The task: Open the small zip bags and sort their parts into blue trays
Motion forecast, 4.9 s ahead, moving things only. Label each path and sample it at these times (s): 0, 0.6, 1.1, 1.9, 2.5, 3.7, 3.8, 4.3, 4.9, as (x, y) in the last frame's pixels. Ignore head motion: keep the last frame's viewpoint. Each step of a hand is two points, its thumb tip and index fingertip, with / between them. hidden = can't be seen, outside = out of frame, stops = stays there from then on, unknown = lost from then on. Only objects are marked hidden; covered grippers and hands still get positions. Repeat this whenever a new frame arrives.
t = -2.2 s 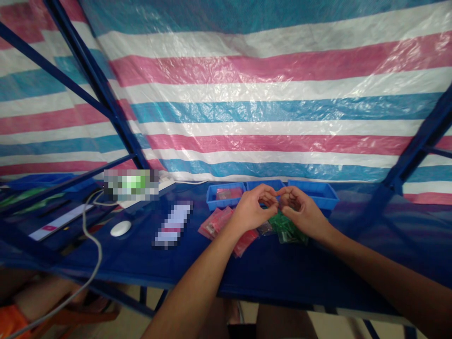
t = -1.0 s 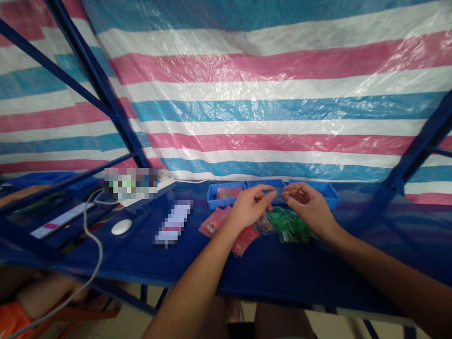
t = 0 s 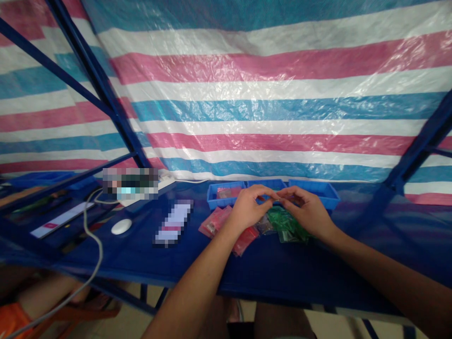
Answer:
small clear zip bag: hidden hidden hidden (261, 223) (278, 196) (278, 200) (279, 202) (276, 194) (275, 194)
left hand: (273, 201)/(279, 198) (261, 195)/(275, 195) (260, 191)/(270, 189) (262, 193)/(271, 191) (281, 206)/(280, 197) (278, 206)/(279, 197) (278, 204)/(278, 194) (273, 192)/(275, 192) (273, 199)/(271, 184)
right hand: (279, 201)/(278, 196) (284, 194)/(278, 192) (274, 209)/(266, 198) (267, 226)/(260, 228) (280, 199)/(280, 189) (281, 205)/(278, 197) (279, 204)/(278, 198) (282, 198)/(282, 194) (281, 200)/(279, 195)

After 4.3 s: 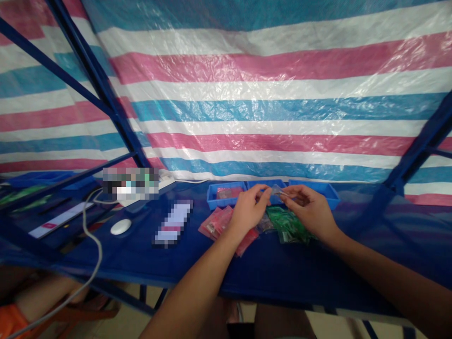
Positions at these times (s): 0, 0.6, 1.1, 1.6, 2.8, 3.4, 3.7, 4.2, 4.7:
small clear zip bag: hidden hidden hidden hidden hidden hidden (262, 222) (277, 197) (278, 199)
left hand: (273, 192)/(275, 192) (273, 200)/(271, 185) (276, 199)/(271, 185) (273, 198)/(273, 194) (274, 200)/(270, 187) (265, 189)/(263, 182) (265, 190)/(264, 183) (275, 193)/(275, 189) (281, 202)/(280, 202)
right hand: (282, 199)/(283, 194) (281, 201)/(280, 195) (282, 200)/(283, 197) (280, 204)/(279, 201) (286, 201)/(275, 197) (277, 212)/(268, 207) (273, 231)/(265, 227) (284, 203)/(283, 205) (281, 201)/(282, 198)

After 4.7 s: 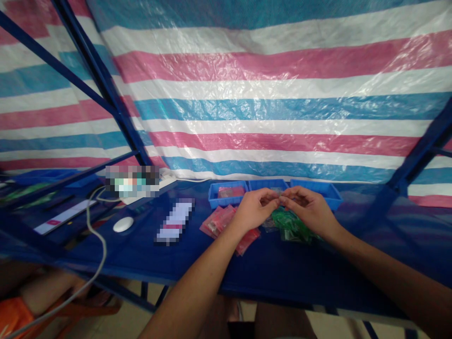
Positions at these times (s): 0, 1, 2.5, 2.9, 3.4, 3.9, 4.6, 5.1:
small green zip bag: hidden hidden hidden hidden (274, 189) (270, 189) (310, 175) hidden
left hand: (283, 201)/(282, 201) (283, 203)/(285, 205) (260, 188)/(264, 180) (262, 188)/(266, 183) (262, 197)/(263, 195) stops
right hand: (283, 201)/(284, 198) (284, 202)/(287, 202) (273, 235)/(262, 220) (271, 226)/(263, 227) (274, 183)/(266, 190) (274, 185)/(273, 187) (314, 174)/(309, 173) (304, 201)/(297, 199)

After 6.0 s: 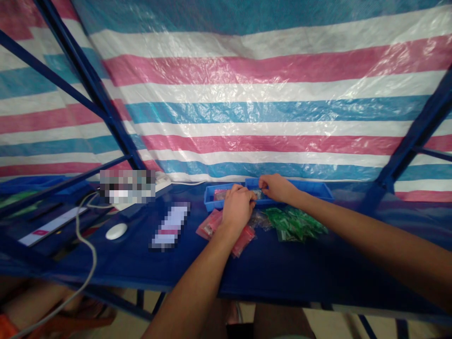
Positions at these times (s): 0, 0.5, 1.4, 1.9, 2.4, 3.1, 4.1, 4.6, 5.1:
small green zip bag: (258, 194) (258, 192) (276, 170) (298, 184) (301, 195) stops
pile of green zip bags: (295, 224) (295, 224) (295, 224) (295, 224) (295, 224) (295, 224) (281, 222) (266, 221) (272, 223)
left hand: (253, 204)/(257, 202) (254, 203)/(257, 202) (253, 199)/(257, 196) (251, 199)/(253, 194) (249, 198)/(251, 194) (250, 199)/(252, 196) (250, 200)/(251, 197) (252, 189)/(251, 193) (271, 197)/(275, 200)
right hand: (266, 191)/(261, 189) (264, 191)/(260, 190) (283, 165)/(282, 163) (305, 189)/(303, 187) (304, 190)/(300, 187) (294, 199)/(290, 195) (291, 218)/(277, 208) (268, 236)/(253, 218) (269, 224)/(257, 216)

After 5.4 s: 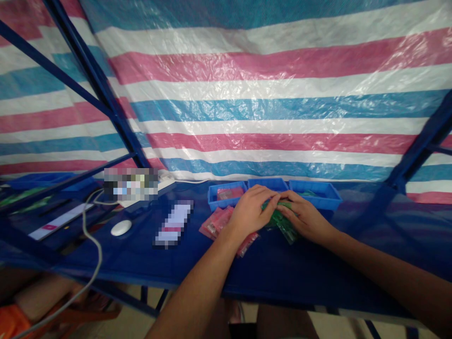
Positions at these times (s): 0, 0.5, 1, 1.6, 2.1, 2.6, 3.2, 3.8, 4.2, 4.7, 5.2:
left hand: (280, 199)/(284, 201) (270, 190)/(272, 192) (271, 188)/(272, 189) (280, 198)/(278, 184) (279, 196)/(280, 193) (283, 200)/(284, 190) (275, 195)/(271, 185) (280, 195)/(279, 200) (280, 200)/(278, 193) (273, 200)/(279, 196) (276, 201)/(280, 204)
right hand: (280, 209)/(268, 207) (274, 217)/(270, 209) (282, 203)/(280, 193) (284, 203)/(286, 198) (283, 209)/(277, 200) (284, 204)/(282, 197) (291, 200)/(281, 200) (290, 201)/(281, 196) (283, 204)/(282, 195) (293, 198)/(283, 198) (287, 199)/(285, 191)

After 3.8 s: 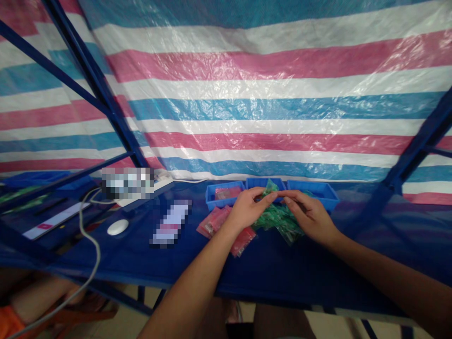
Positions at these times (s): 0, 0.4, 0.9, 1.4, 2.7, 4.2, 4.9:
small green zip bag: (271, 189) (278, 195) (277, 194) (275, 199) (280, 195) (282, 198) (280, 195)
left hand: (277, 195)/(276, 200) (277, 200)/(275, 193) (270, 200)/(277, 196) (273, 201)/(277, 204) (278, 197)/(275, 189) (286, 210)/(284, 188) (283, 206)/(282, 185)
right hand: (287, 201)/(278, 196) (280, 204)/(280, 195) (290, 198)/(280, 198) (285, 199)/(282, 191) (286, 199)/(281, 196) (288, 198)/(286, 188) (286, 198)/(283, 193)

